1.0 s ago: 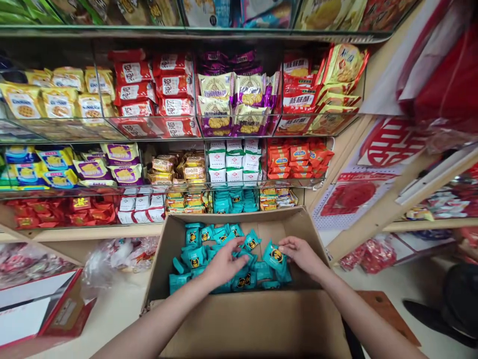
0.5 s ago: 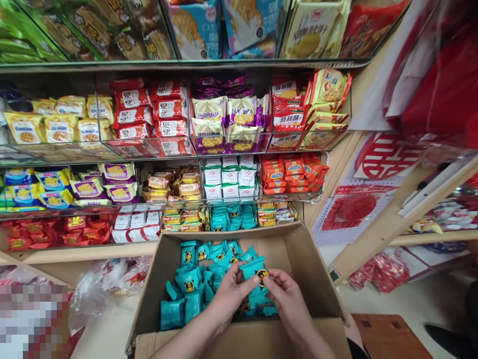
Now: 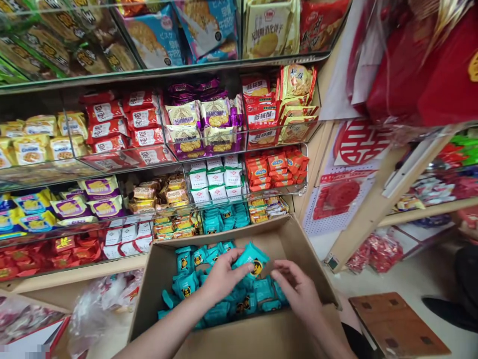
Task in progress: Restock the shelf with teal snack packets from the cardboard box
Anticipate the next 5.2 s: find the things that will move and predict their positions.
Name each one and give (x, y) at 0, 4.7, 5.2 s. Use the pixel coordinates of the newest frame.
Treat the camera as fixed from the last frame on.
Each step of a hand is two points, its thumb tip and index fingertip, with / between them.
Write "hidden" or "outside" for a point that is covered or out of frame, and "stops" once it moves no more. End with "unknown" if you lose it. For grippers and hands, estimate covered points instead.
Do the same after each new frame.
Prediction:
left hand: (255, 266)/(253, 259) (226, 316)/(238, 286) (234, 264)/(230, 264)
right hand: (278, 273)/(277, 266) (310, 265)/(315, 246) (310, 263)/(315, 246)

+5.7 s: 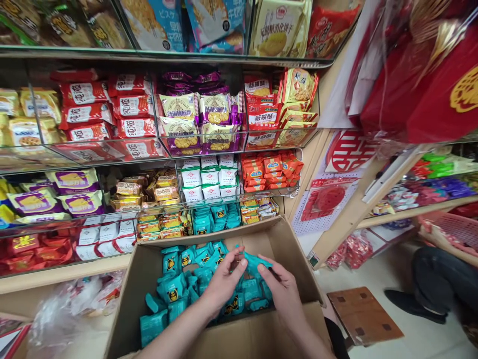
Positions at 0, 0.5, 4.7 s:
right hand: (260, 266)/(255, 258) (273, 269)/(271, 260) (305, 257)/(305, 251)

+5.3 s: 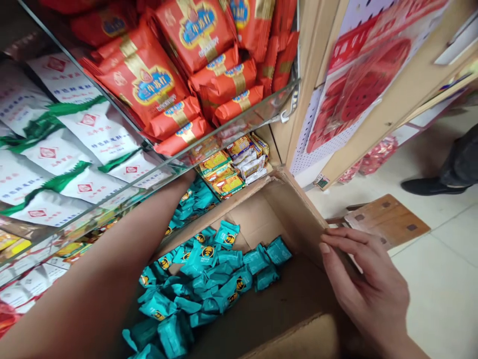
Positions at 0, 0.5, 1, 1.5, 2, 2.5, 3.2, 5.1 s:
teal snack packet: (203, 256) (203, 256) (204, 261) (194, 330) outside outside (145, 239) hidden
right hand: (325, 249)/(322, 240) (327, 253)/(321, 243) (324, 269)/(319, 257) (289, 308)/(285, 281) outside outside/(218, 324) (306, 248)/(306, 233) (315, 230)/(306, 218)

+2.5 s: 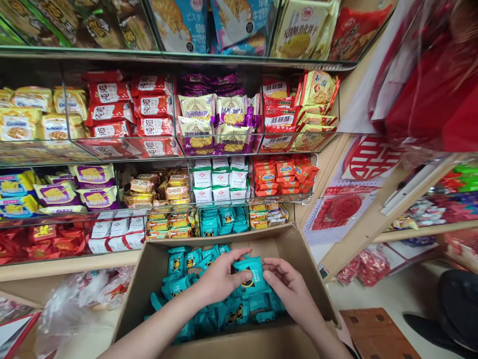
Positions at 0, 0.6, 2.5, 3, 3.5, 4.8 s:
teal snack packet: (251, 276) (227, 223) hidden hidden hidden hidden
left hand: (252, 272)/(251, 248) (231, 222)/(224, 216) unknown
right hand: (271, 269)/(268, 261) (309, 263)/(310, 256) (315, 258)/(311, 249) (311, 259)/(312, 252) (312, 259)/(312, 253) (295, 273)/(296, 267)

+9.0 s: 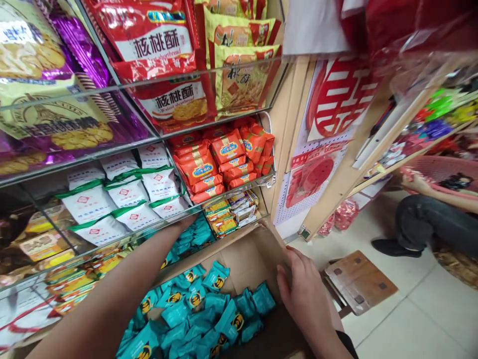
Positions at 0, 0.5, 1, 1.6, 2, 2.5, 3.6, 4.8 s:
right hand: (282, 268)/(282, 251) (282, 268)/(281, 251) (282, 267)/(281, 249) (282, 279)/(282, 259) (284, 286)/(281, 262) (283, 282)/(280, 262) (275, 304)/(276, 290) (285, 278)/(284, 272)

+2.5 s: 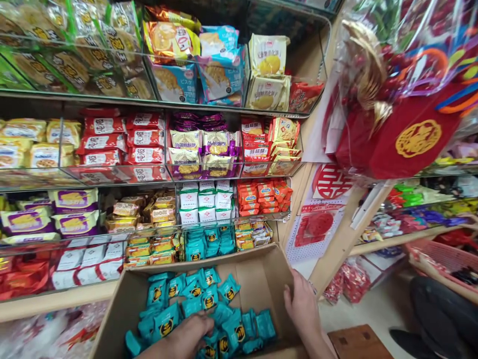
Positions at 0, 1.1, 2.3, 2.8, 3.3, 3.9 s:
left hand: (202, 348)/(211, 337) (217, 275)/(207, 271) (227, 223)/(226, 217) unknown
right hand: (289, 286)/(289, 271) (284, 288)/(285, 285) (291, 284)/(292, 281) (291, 283)/(291, 280) (292, 283)/(292, 280) (289, 290)/(292, 285)

